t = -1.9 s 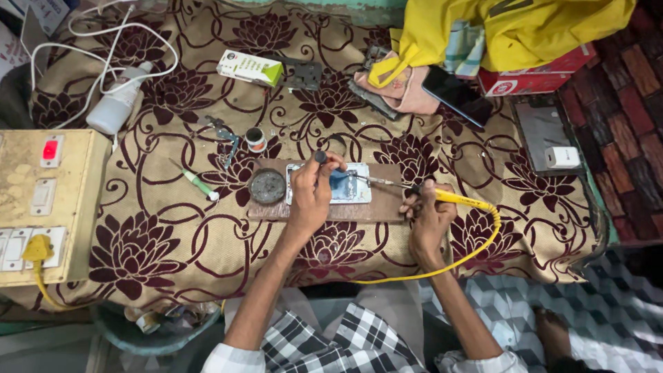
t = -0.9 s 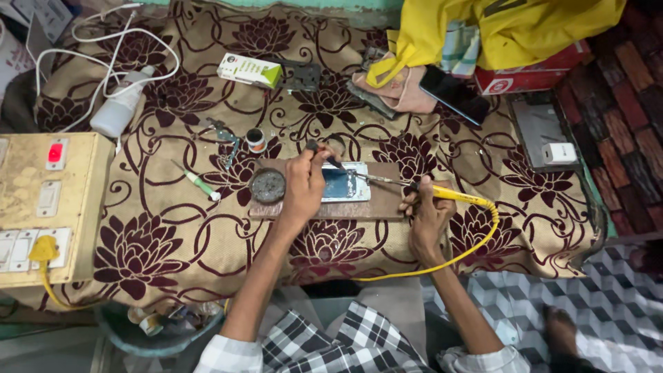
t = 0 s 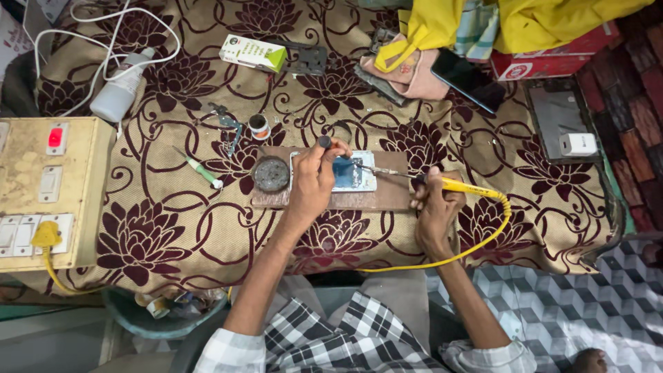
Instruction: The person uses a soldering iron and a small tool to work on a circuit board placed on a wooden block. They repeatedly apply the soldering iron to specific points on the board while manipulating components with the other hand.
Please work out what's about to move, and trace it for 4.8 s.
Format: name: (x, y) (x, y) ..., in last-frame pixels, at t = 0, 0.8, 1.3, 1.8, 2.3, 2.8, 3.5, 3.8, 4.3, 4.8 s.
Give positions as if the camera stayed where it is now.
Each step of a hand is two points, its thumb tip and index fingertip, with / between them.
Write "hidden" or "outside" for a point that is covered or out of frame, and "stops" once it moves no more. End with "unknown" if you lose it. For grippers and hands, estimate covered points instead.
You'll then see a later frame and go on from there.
right hand: (435, 170)/(428, 184) (436, 170)/(428, 184) (436, 171)/(431, 182) (448, 176)/(435, 182) (436, 170)/(432, 183) stops

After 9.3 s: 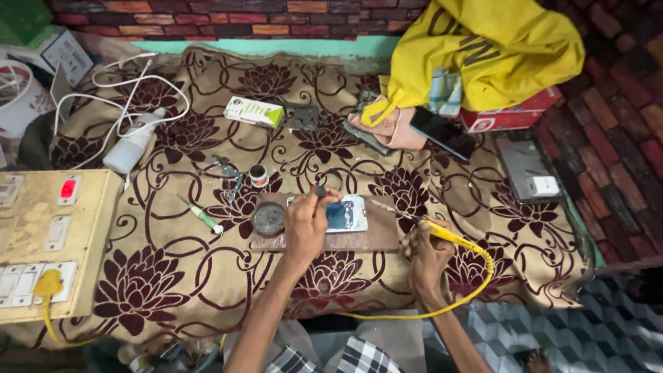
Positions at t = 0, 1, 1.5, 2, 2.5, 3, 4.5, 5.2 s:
yellow soldering iron: (426, 225) (419, 228) (419, 228) (429, 227) (437, 225) (447, 225) stops
small dark-handled tool: (324, 194) (325, 195) (323, 195) (330, 190) (322, 209) hidden hidden hidden
blue circuit board: (338, 214) (338, 214) (338, 214) (338, 214) (338, 214) (346, 222) (312, 265) (333, 221)
left hand: (326, 193)/(333, 192) (325, 193)/(334, 193) (323, 194)/(332, 193) (331, 195)/(339, 199) (326, 215)/(321, 199) (328, 223)/(326, 221) (297, 283)/(300, 271) (333, 227)/(328, 223)
right hand: (426, 222)/(424, 222) (418, 220)/(416, 230) (417, 220)/(416, 233) (431, 221)/(427, 227) (440, 218)/(436, 229) (448, 219)/(443, 227) stops

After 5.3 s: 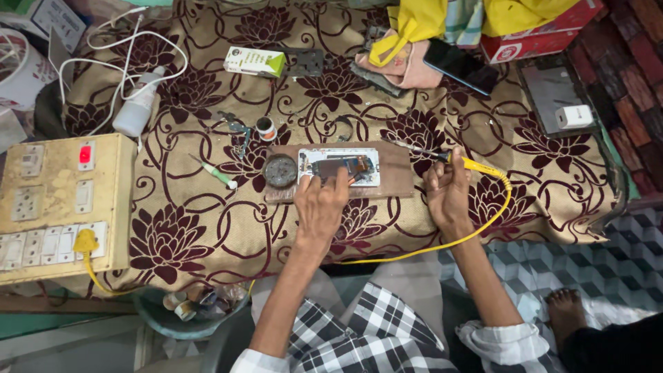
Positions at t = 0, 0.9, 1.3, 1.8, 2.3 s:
left hand: (343, 175)/(337, 171) (334, 167)/(346, 180) (338, 172)/(347, 184) (330, 186)/(332, 194) (332, 181)/(310, 179)

